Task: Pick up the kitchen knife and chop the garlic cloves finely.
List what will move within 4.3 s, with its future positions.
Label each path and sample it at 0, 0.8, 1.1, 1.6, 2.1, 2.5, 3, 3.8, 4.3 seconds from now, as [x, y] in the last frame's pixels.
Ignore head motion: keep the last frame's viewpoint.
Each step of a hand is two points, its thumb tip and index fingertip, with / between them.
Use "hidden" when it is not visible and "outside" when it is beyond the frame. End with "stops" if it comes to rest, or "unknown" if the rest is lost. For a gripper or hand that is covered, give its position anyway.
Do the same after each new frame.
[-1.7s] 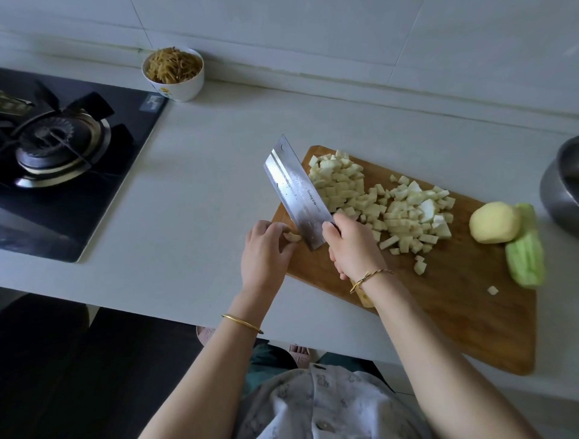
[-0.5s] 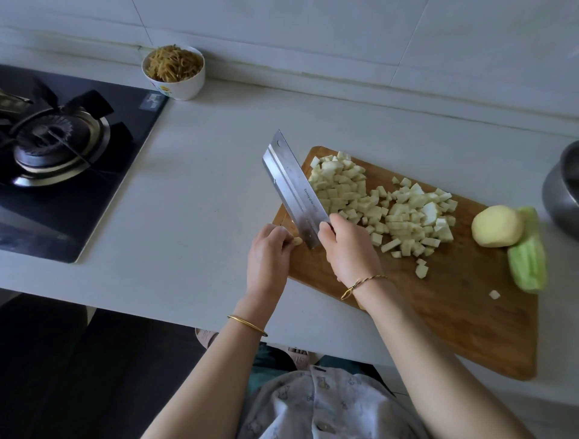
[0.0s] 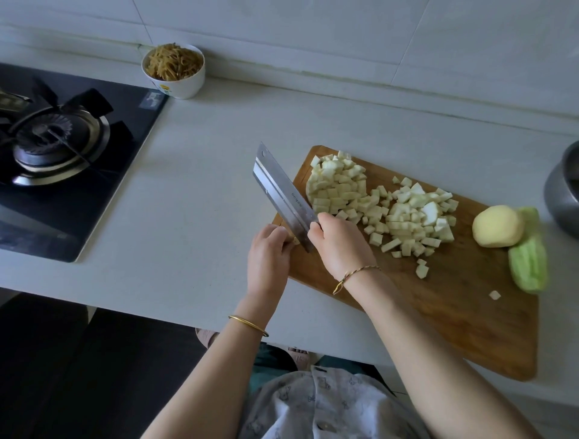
steel cleaver with wooden handle: [294, 208] [307, 198] [304, 209] [294, 206] [297, 200] [293, 206] [306, 209] [301, 211] [290, 207]
right hand: [317, 221]/[327, 238] [329, 217]/[334, 237] [326, 224]/[335, 243] [317, 218]/[323, 235] [315, 216]/[321, 234] [314, 223]/[319, 241] [325, 224]/[329, 242] [325, 226]/[335, 244] [313, 218]/[320, 233]

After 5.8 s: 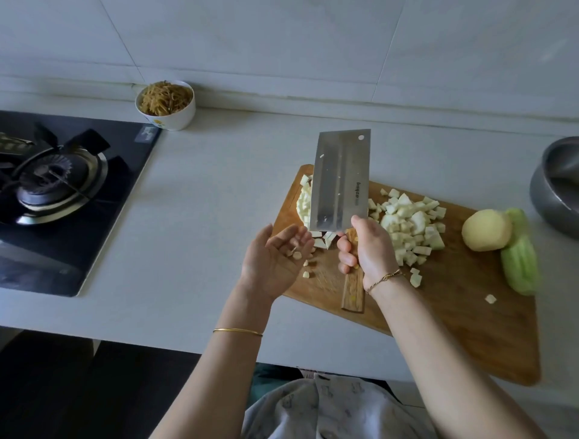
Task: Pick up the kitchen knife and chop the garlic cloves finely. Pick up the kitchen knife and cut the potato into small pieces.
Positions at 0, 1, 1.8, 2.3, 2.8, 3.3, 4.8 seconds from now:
steel cleaver with wooden handle: [342, 195] [350, 212] [360, 216] [447, 249] outside outside outside
left hand: [276, 226]/[299, 230] [281, 225]/[283, 209] [289, 227]/[282, 202] [354, 236]/[346, 204] [487, 259]/[484, 236] [541, 262]/[514, 255] [501, 238]/[479, 200]
right hand: [351, 220]/[343, 230] [362, 241]/[357, 253] [373, 246]/[372, 262] [448, 290]/[448, 310] outside outside outside

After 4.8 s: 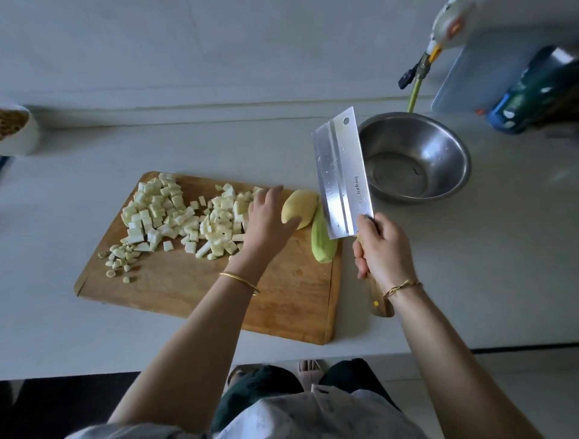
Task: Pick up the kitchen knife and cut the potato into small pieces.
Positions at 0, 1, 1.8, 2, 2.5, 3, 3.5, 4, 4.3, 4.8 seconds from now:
steel cleaver with wooden handle: [346, 188] [349, 195] [338, 193] [351, 187] [334, 200] [318, 230] [311, 237] [298, 226] [298, 233] [296, 227]
peeled yellow potato: [299, 208] [290, 209] [291, 246] [295, 233] [293, 247] [292, 259] [288, 258] [289, 253] stops
left hand: [296, 215]/[278, 184] [302, 227]/[284, 192] [298, 269]/[287, 224] [299, 255]/[290, 211] [296, 268]/[289, 223] [301, 280]/[277, 243] [296, 268]/[277, 234] [298, 265]/[278, 235] stops
right hand: [360, 217]/[368, 239] [361, 222]/[368, 243] [354, 220]/[363, 243] [364, 216]/[372, 238] [349, 227]/[364, 246] [326, 253]/[344, 267] [318, 256]/[335, 272] [301, 251]/[311, 258] [303, 261]/[313, 267] [301, 252]/[310, 260]

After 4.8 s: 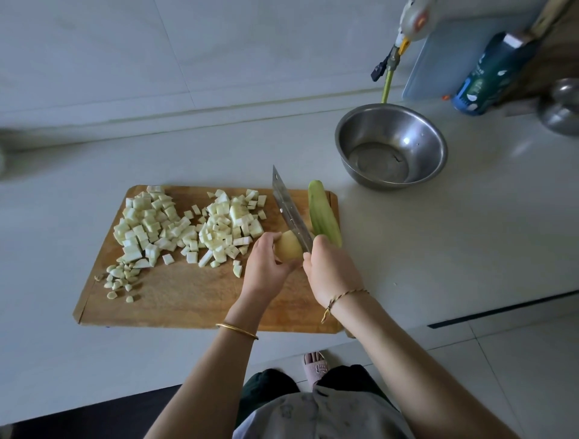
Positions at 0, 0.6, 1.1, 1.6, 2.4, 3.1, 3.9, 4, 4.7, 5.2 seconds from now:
steel cleaver with wooden handle: [299, 224] [298, 228] [303, 223] [309, 212] [302, 228] [290, 232] [300, 226] [300, 227] [292, 231] [293, 236]
left hand: [301, 258]/[279, 233] [308, 261]/[287, 241] [304, 268]/[278, 244] [300, 259]/[276, 242] [292, 252]/[272, 244] [292, 252]/[277, 245] stops
right hand: [306, 247]/[316, 254] [309, 257]/[313, 258] [313, 244]/[324, 253] [323, 235]/[338, 249] [314, 251]/[327, 261] [300, 256]/[308, 265] [313, 249]/[325, 266] [314, 251]/[324, 267] [304, 254]/[314, 270] [305, 262]/[313, 272]

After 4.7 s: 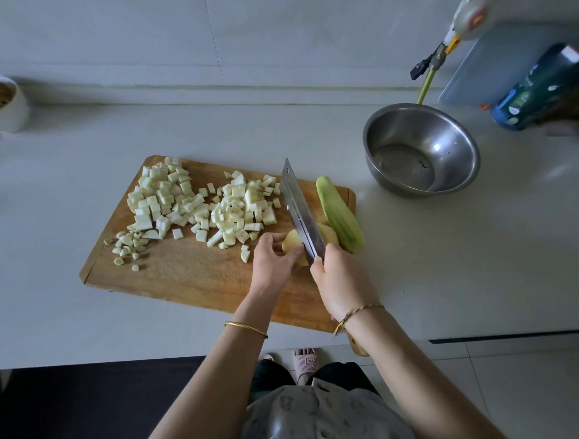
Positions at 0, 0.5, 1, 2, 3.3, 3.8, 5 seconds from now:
steel cleaver with wooden handle: [308, 224] [307, 229] [315, 217] [301, 226] [310, 226] [300, 223] [347, 213]
left hand: [300, 242]/[287, 236] [303, 246]/[290, 236] [299, 243]/[287, 234] [296, 247]/[287, 237] [294, 248]/[287, 236] [293, 250]/[287, 239] [308, 266]/[294, 219]
right hand: [317, 250]/[324, 267] [315, 257]/[321, 269] [324, 243]/[335, 263] [306, 255]/[311, 267] [312, 256]/[319, 273] [304, 251]/[310, 269] [357, 243]/[365, 259]

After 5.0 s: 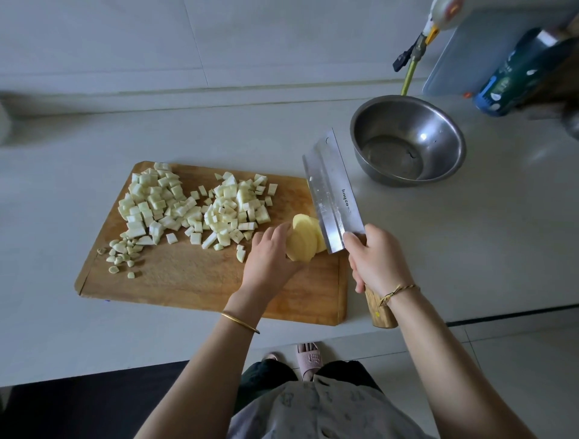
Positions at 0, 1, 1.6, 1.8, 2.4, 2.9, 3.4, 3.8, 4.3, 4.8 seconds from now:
steel cleaver with wooden handle: [338, 205] [326, 212] [314, 217] [315, 213] [316, 209] [320, 205] [316, 202] [295, 190] [271, 205] [250, 201]
round potato slice: hidden hidden hidden hidden hidden [310, 239] [310, 239] [283, 246] [279, 243] [275, 240]
pile of diced pale vegetable: [234, 210] [234, 210] [234, 210] [234, 210] [234, 210] [234, 210] [234, 210] [234, 210] [234, 210] [227, 199]
left hand: [304, 261]/[287, 216] [281, 255]/[286, 222] [297, 261]/[285, 226] [313, 266]/[284, 217] [301, 246]/[293, 219] [312, 253]/[291, 226] [298, 238]/[275, 218] [250, 253]/[249, 240] [231, 245]/[241, 237] [222, 233]/[231, 236]
right hand: [350, 235]/[359, 250] [337, 237]/[352, 255] [323, 244]/[336, 260] [322, 240]/[334, 255] [323, 235]/[336, 251] [328, 232]/[341, 249] [325, 224]/[336, 240] [296, 213]/[295, 219] [265, 227]/[264, 233] [247, 230]/[249, 235]

